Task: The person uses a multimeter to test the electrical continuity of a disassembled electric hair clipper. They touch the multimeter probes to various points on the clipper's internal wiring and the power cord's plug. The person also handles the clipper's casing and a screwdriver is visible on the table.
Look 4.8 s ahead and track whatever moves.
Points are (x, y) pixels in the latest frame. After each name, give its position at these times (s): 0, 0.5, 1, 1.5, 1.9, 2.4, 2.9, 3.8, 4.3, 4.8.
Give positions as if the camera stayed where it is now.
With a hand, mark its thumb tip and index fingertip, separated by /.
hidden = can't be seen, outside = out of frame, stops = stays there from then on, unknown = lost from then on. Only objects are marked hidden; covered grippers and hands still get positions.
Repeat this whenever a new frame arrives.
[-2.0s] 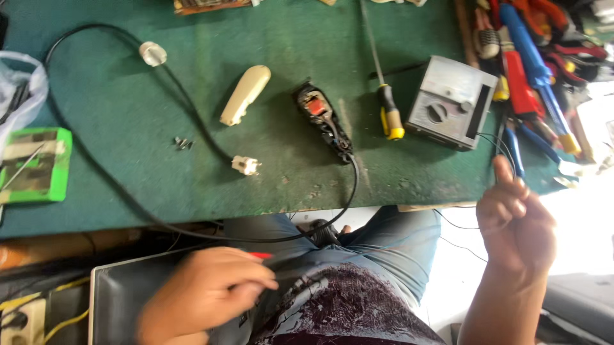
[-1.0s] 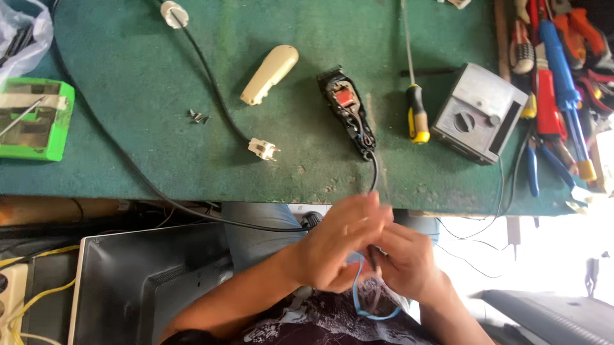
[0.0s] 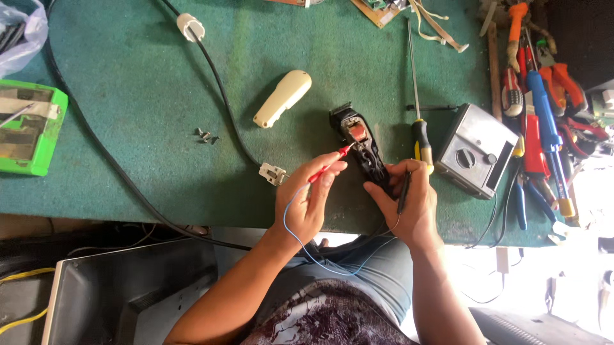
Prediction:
red multimeter probe: (330, 163) (330, 164) (326, 165) (335, 168) (350, 175) stops
black multimeter probe: (403, 192) (401, 190) (409, 185) (422, 201) (398, 205) (384, 201) (386, 200) (392, 195) stops
left hand: (329, 174)/(339, 157) (330, 168)/(338, 156) (324, 169)/(331, 158) (347, 171)/(343, 163) (361, 175)/(360, 170) stops
right hand: (367, 187)/(398, 173) (367, 185)/(391, 167) (376, 180)/(396, 165) (423, 179)/(395, 163) (374, 190)/(386, 184) (373, 186)/(376, 184) (374, 184)/(375, 184) (382, 181)/(382, 186) (379, 181)/(380, 182) (378, 179)/(382, 180)

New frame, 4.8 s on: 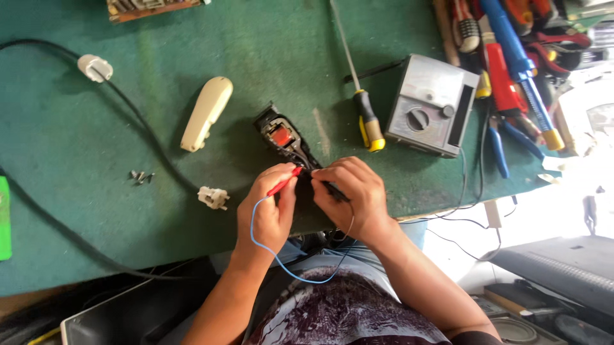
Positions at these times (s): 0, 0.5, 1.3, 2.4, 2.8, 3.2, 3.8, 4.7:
red multimeter probe: (283, 183) (284, 182) (280, 183) (265, 176) (276, 183) (281, 183) (282, 185) (277, 188)
black multimeter probe: (333, 190) (334, 191) (334, 193) (327, 169) (346, 191) (337, 194) (331, 193) (327, 166)
left hand: (296, 178)/(292, 174) (296, 177)/(292, 173) (294, 178)/(290, 174) (277, 176)/(273, 169) (289, 180)/(287, 175) (292, 179)/(290, 175) (294, 179)/(292, 175) (288, 183)/(287, 179)
right hand: (312, 179)/(316, 178) (312, 180)/(314, 178) (315, 179)/(316, 182) (301, 179)/(319, 154) (326, 176)/(321, 158) (316, 183)/(318, 180) (315, 182)/(315, 182) (306, 183)/(320, 151)

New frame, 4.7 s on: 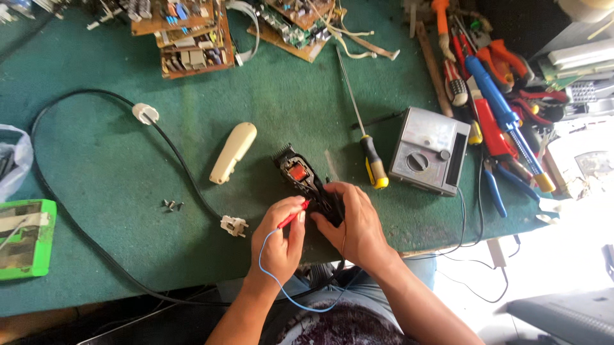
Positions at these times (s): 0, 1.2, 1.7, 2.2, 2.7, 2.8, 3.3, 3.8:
red multimeter probe: (292, 216) (292, 215) (292, 214) (297, 217) (299, 220) (302, 222) (304, 222) (287, 225)
black multimeter probe: (336, 199) (332, 205) (334, 206) (358, 211) (361, 226) (355, 227) (351, 224) (345, 223)
opened black hair clipper: (305, 181) (304, 193) (305, 192) (302, 199) stops
left hand: (302, 212)/(301, 208) (306, 216)/(302, 206) (306, 215)/(304, 205) (315, 212)/(308, 210) (314, 213)/(309, 214) (316, 214)/(312, 214) (318, 214)/(317, 214) (301, 219)/(309, 206)
right hand: (317, 214)/(330, 186) (321, 227)/(325, 192) (318, 224)/(325, 189) (348, 208)/(344, 202) (336, 219)/(338, 219) (334, 219)/(335, 219) (334, 217)/(334, 217) (339, 225)/(336, 216)

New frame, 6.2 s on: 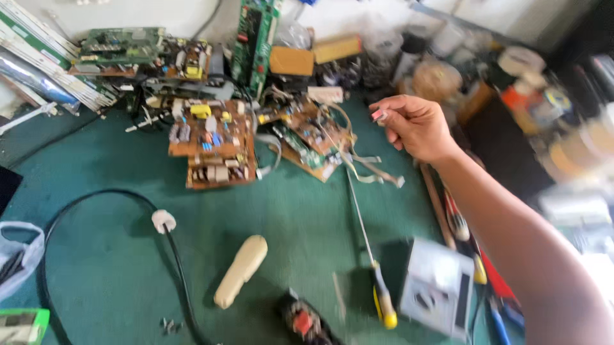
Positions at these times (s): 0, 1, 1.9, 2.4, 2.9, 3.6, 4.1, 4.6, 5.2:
small rocker switch: (380, 116) (313, 316) (313, 316) (313, 316) (313, 316) (321, 338) outside outside outside
left hand: (260, 337)/(253, 330) outside outside outside (317, 333)/(308, 319) outside/(320, 330) outside/(330, 336) outside outside
right hand: (376, 114)/(373, 110) outside outside outside outside outside outside outside outside

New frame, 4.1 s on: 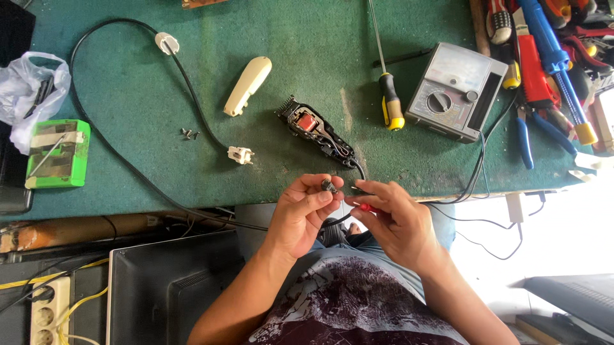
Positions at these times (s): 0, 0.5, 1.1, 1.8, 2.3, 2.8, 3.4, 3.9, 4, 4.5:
red multimeter probe: (365, 207) (366, 204) (364, 204) (355, 203) (357, 197) (360, 203) (363, 204) (364, 204) (364, 207) (364, 212)
black multimeter probe: (367, 192) (362, 196) (366, 197) (373, 193) (359, 192) (363, 195) (363, 197) (373, 200) (373, 203) (371, 208)
small rocker switch: (329, 188) (339, 194) (339, 194) (336, 191) (339, 190) (339, 192) (339, 191) (342, 201) (342, 205) (340, 208)
left hand: (328, 194)/(328, 177) (338, 205)/(336, 186) (339, 203)/(332, 190) (334, 197)/(332, 187) (340, 199)/(329, 187) (338, 200)/(329, 191) (339, 201)/(328, 183) (330, 197)/(339, 188) (330, 199)/(338, 194) (328, 200)/(334, 199)
right hand: (353, 214)/(358, 184) (354, 208)/(356, 186) (359, 204)/(359, 188) (348, 208)/(353, 190) (353, 199)/(355, 184) (354, 203)/(356, 186) (355, 205)/(358, 187) (353, 210)/(352, 196) (353, 212)/(351, 199) (355, 217)/(355, 204)

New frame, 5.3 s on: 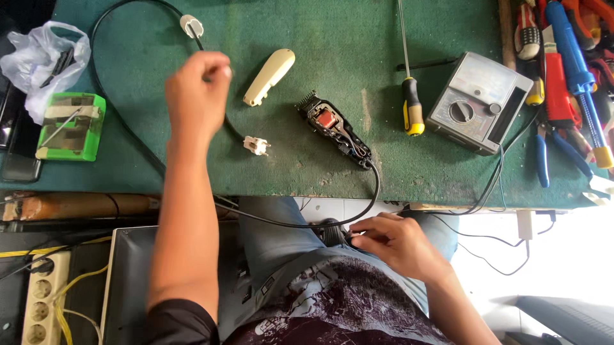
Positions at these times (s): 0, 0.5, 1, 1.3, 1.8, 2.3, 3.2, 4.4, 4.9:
red multimeter probe: (356, 234) (384, 245) (368, 239) (358, 235) hidden hidden hidden hidden hidden
opened black hair clipper: (335, 129) (342, 139) (344, 141) (347, 139) (351, 149) (353, 153) (346, 147) (344, 138) (344, 138)
small rocker switch: (275, 121) (229, 69) stops
white plug on black power cord: (255, 146) (255, 146) (255, 146) (255, 146) (255, 146) (255, 146) (255, 146) (272, 141) (272, 170)
left hand: (225, 72)/(229, 65) (320, 133)/(335, 108) (337, 150)/(356, 126) (343, 147)/(352, 125) (339, 152)/(349, 126) (336, 147)/(347, 126) (335, 157)/(358, 115) (275, 150)/(278, 130) (287, 178)/(287, 160)
right hand: (355, 241)/(350, 229) (375, 244)/(376, 238) (382, 232)/(384, 243) (383, 242)/(382, 235) (351, 163)/(374, 123) (347, 161)/(371, 124) (348, 167)/(378, 123) (415, 232)/(418, 225) (449, 223)/(454, 217)

